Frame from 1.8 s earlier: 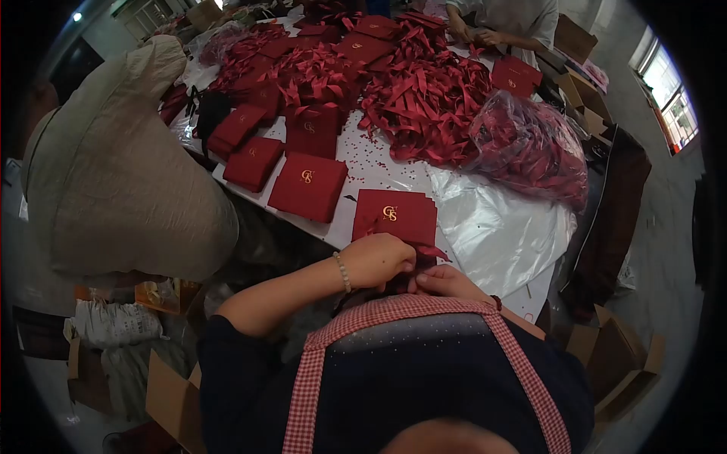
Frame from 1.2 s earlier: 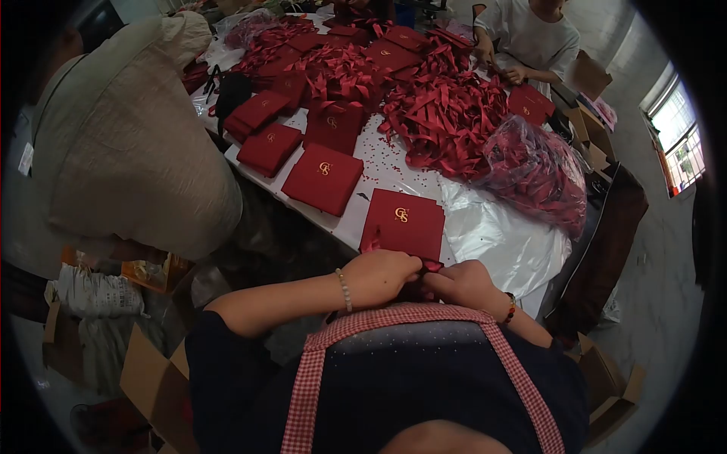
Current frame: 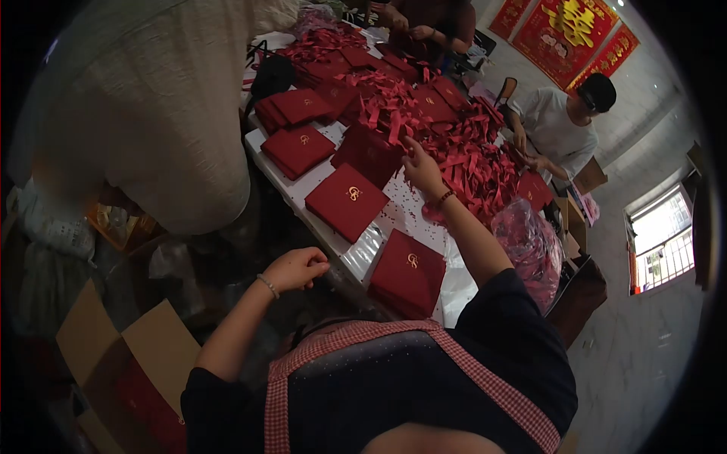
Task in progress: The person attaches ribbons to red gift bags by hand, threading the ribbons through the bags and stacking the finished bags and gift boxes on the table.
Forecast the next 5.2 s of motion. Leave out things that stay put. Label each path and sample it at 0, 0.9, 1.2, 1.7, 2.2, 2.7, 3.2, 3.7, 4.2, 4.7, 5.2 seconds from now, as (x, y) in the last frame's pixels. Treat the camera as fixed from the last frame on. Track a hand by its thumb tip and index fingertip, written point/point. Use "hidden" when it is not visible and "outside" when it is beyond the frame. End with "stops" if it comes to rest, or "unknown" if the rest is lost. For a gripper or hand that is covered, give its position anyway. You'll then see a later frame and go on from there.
red gift bag with gold logo: (408, 269) (408, 269) (408, 269) (408, 269) (409, 288) (404, 295) (400, 297) (402, 294) (404, 290) (404, 295) (411, 294)
red satin ribbon: hidden hidden (446, 217) (546, 177) (494, 283) (459, 294) (455, 299) (454, 305) (453, 305) (405, 253) (464, 307)
left hand: (327, 268)/(324, 267) (362, 280)/(361, 272) (372, 279)/(370, 270) (385, 259)/(382, 245) (408, 283)/(415, 256) (398, 271)/(400, 264) (403, 274)/(407, 266) (407, 278)/(409, 273) (408, 271)/(405, 275) (405, 215)/(404, 211) (416, 268)/(417, 262)
right hand: (404, 158)/(404, 146) (465, 215)/(466, 215) (435, 232)/(439, 227) (564, 184)/(562, 177) (465, 272)/(466, 267) (425, 277)/(420, 281) (411, 275)/(414, 278) (414, 273)/(416, 272) (408, 280)/(414, 281) (404, 276)/(408, 266) (473, 324)/(458, 309)

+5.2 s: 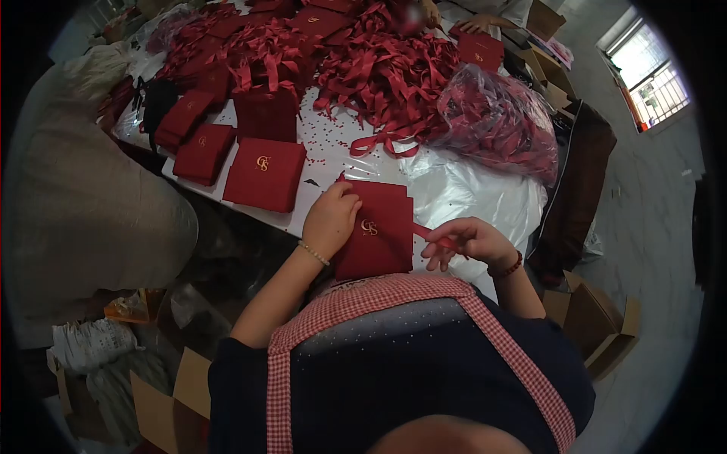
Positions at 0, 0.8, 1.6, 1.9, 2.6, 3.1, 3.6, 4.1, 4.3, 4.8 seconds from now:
red gift bag with gold logo: (373, 234) (372, 243) (371, 241) (373, 242) (389, 241) (380, 244) (375, 224) (378, 198) (375, 197) (383, 221)
red satin ribbon: (427, 234) (383, 226) (383, 233) (386, 234) (393, 238) (380, 239) (378, 180) (399, 181) hidden hidden
left hand: (358, 207)/(357, 198) (385, 220)/(386, 215) (395, 212)/(392, 215) (386, 215)/(390, 209) (393, 225)/(404, 207) (378, 233)/(374, 241) (318, 146)/(313, 161) (371, 189)/(374, 166) (341, 184)/(348, 164) (339, 199)/(342, 199)
right hand: (446, 252)/(422, 238) (396, 220)/(397, 240) (389, 228)/(397, 228) (401, 223)/(404, 227) (394, 226)/(398, 236) (397, 246)/(395, 232) (420, 195)/(412, 201) (383, 181)/(371, 181) (384, 176)/(371, 174) (404, 141)/(410, 142)

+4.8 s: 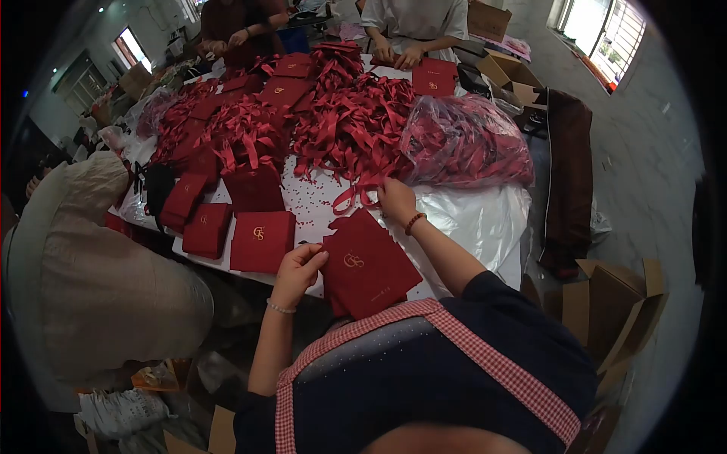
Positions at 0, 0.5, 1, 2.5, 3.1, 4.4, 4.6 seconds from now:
red gift bag with gold logo: (366, 264) (366, 277) (365, 289) (366, 281) (376, 281) (362, 284) (369, 282)
red satin ribbon: (361, 193) (376, 229) (364, 245) (348, 246) (387, 266) (379, 276) (390, 257)
left hand: (323, 254)/(325, 253) (336, 275)/(341, 258) (341, 277)/(344, 264) (325, 243)/(324, 225) (372, 250)/(364, 242) (375, 270)/(382, 268) (375, 264)/(373, 267)
right hand: (378, 188)/(384, 187) (375, 204)/(375, 210) (349, 271)/(355, 268) (346, 269)/(354, 256) (408, 263)/(398, 272) (387, 267)/(387, 288) (395, 260)/(397, 258)

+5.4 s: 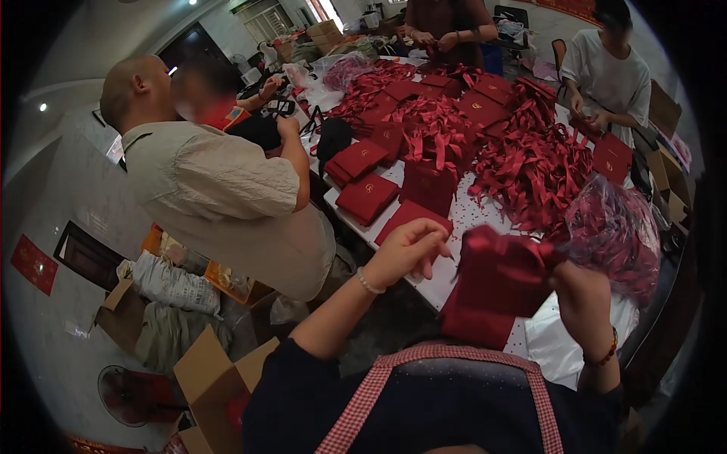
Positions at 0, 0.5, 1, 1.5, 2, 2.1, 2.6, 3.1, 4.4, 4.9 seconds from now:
red gift bag with gold logo: (505, 272) (429, 182) (430, 189) stops
red gift bag with gold logo: (477, 318) (477, 318) (477, 318) (485, 304) (483, 306) (483, 306) (483, 306) (483, 306) (490, 305) (492, 305)
red satin ribbon: (513, 247) (440, 149) (436, 155) (436, 155) (436, 155) (436, 155) (436, 155) (436, 155) hidden hidden
red satin ribbon: hidden hidden hidden hidden hidden hidden (517, 207) (560, 188) (563, 322) (535, 320)
left hand: (438, 235)/(444, 239) (468, 330)/(470, 327) (448, 307)/(448, 302) (483, 306)/(470, 272) (474, 303)/(465, 272) (473, 304)/(463, 273) (473, 304)/(464, 276) (472, 303)/(467, 275) (480, 278)/(481, 252) (471, 290)/(481, 271)
right hand: (555, 281)/(561, 279) (444, 170)/(450, 168) (505, 212)/(504, 195) (501, 317)/(515, 299) (541, 219)/(534, 198) (549, 208)/(546, 182) (523, 221)/(518, 216) (559, 191)/(559, 185) (501, 275)/(503, 275) (489, 286)/(491, 285)

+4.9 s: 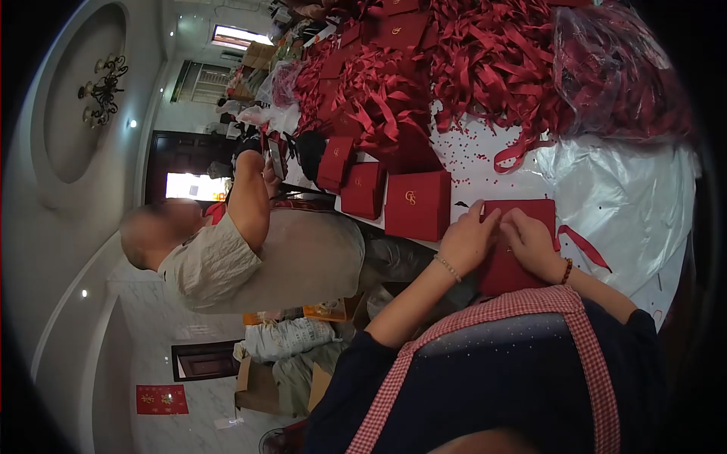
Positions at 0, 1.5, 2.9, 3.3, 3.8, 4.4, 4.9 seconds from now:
red gift bag with gold logo: (517, 247) (497, 272) (503, 270) (513, 259) (511, 255) (496, 264) (501, 264)
red satin ribbon: (577, 242) (556, 265) (486, 237) (481, 190) (485, 212) (478, 208) (484, 211)
left hand: (492, 237)/(492, 210) (482, 254)/(492, 234) (469, 223)/(468, 217) (472, 219)/(475, 195) (386, 378)/(386, 368) (492, 249)/(499, 230) (502, 251)/(501, 235)
right hand: (504, 227)/(507, 224) (493, 247)/(501, 245) (491, 259)/(509, 249) (495, 245)/(509, 232) (501, 242)/(510, 224) (502, 248)/(508, 227) (515, 252)/(514, 231)

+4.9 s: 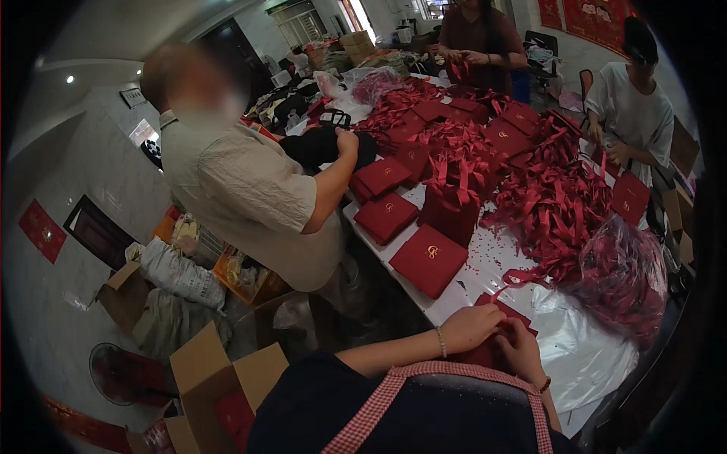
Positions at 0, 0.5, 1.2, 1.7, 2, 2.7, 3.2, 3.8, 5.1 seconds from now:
red satin ribbon: (498, 297) (495, 303) (499, 311) (501, 314) (502, 315) (510, 333) (514, 332) (480, 357) (494, 366)
left hand: (495, 331)/(500, 320) (495, 326)/(493, 318) (497, 319)/(495, 314) (498, 318)/(494, 316) (499, 318)/(495, 315) (493, 312)/(491, 309) (476, 302)/(472, 304) (492, 323)/(494, 315) (507, 340)/(505, 339)
right hand: (499, 338)/(504, 324) (498, 336)/(505, 324) (497, 331)/(505, 317) (497, 332)/(504, 318) (497, 331)/(504, 318) (520, 350)/(521, 336) (546, 345)/(537, 342) (503, 346)/(497, 356) (517, 345)/(506, 352)

